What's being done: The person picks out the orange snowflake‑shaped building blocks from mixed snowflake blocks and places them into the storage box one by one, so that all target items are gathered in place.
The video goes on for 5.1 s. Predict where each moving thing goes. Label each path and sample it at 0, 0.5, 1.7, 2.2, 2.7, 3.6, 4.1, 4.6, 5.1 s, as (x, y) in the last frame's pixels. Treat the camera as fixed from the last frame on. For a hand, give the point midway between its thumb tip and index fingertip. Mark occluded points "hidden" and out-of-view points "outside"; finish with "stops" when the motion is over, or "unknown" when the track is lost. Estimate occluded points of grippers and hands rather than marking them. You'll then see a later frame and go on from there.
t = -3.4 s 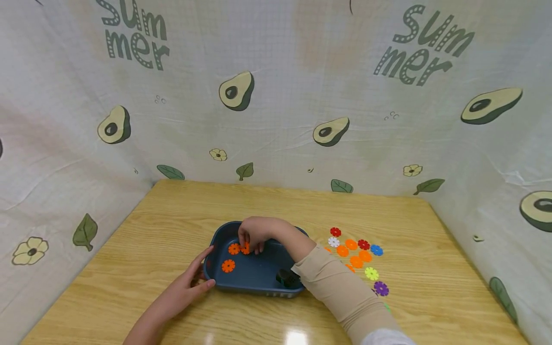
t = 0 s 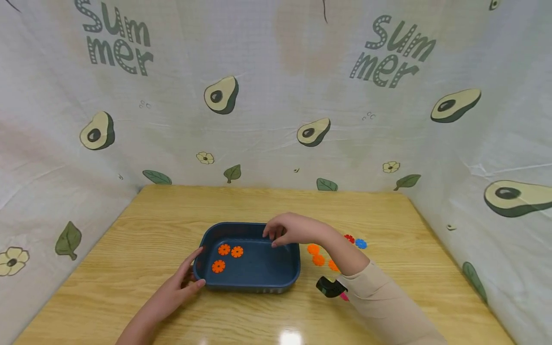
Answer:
orange snowflake block: (318, 260) (318, 260) (318, 260) (318, 259) (318, 259) (318, 259) (319, 257) (315, 249) (299, 239)
right hand: (268, 245) (291, 250) (320, 261) (320, 266) (320, 265) (322, 264) (321, 263) (316, 254) (300, 245)

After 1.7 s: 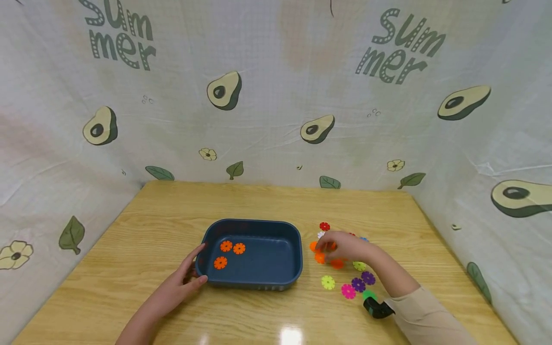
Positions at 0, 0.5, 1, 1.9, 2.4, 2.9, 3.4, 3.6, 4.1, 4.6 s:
orange snowflake block: (320, 258) (321, 258) (320, 257) (321, 257) (321, 256) (317, 248) (302, 238) (293, 236) (273, 237) (258, 237)
right hand: (323, 260) (322, 264) (323, 264) (325, 263) (324, 261) (319, 252) (303, 243) (292, 243) (273, 243) (259, 242)

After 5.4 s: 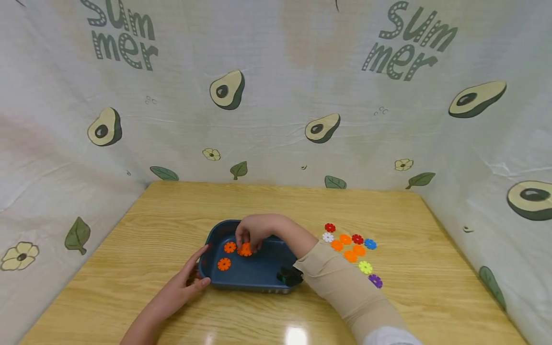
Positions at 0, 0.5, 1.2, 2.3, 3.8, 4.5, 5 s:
orange snowflake block: (246, 249) (239, 255) (238, 261) stops
right hand: (246, 253) (237, 257) (236, 262) (237, 265) (236, 252) (259, 244) (278, 248)

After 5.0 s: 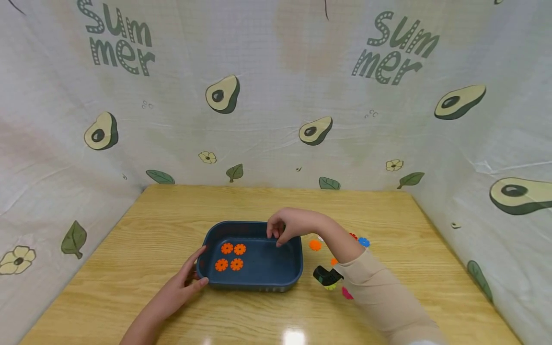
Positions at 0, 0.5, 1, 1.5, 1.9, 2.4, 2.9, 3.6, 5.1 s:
right hand: (274, 246) (294, 246) (311, 246) (316, 247) (316, 249) (316, 250) (317, 250) (317, 250) (315, 242)

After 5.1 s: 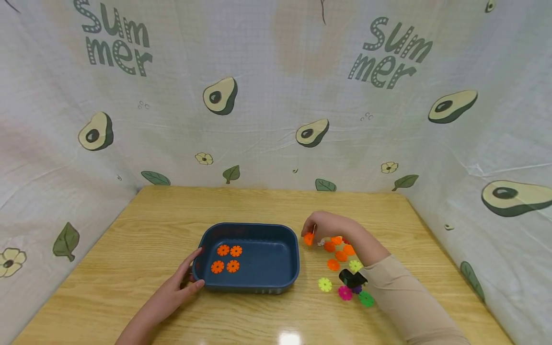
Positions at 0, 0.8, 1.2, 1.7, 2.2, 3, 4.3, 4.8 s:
orange snowflake block: (308, 239) (284, 234) (267, 236) (254, 238) (245, 243) (246, 249) stops
right hand: (311, 243) (283, 239) (267, 240) (254, 242) (245, 249) (245, 255) stops

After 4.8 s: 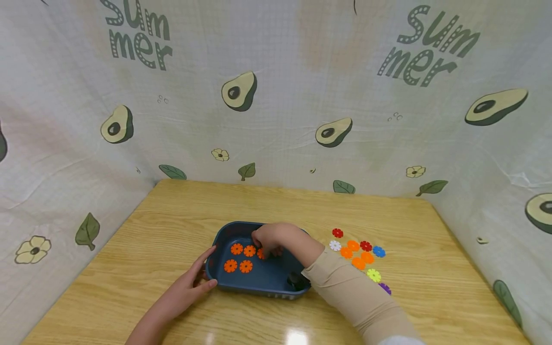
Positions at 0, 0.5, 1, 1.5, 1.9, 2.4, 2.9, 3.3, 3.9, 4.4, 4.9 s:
right hand: (262, 258) (263, 259) (267, 261) (287, 260) (307, 257) (334, 264) (349, 271) (354, 275) stops

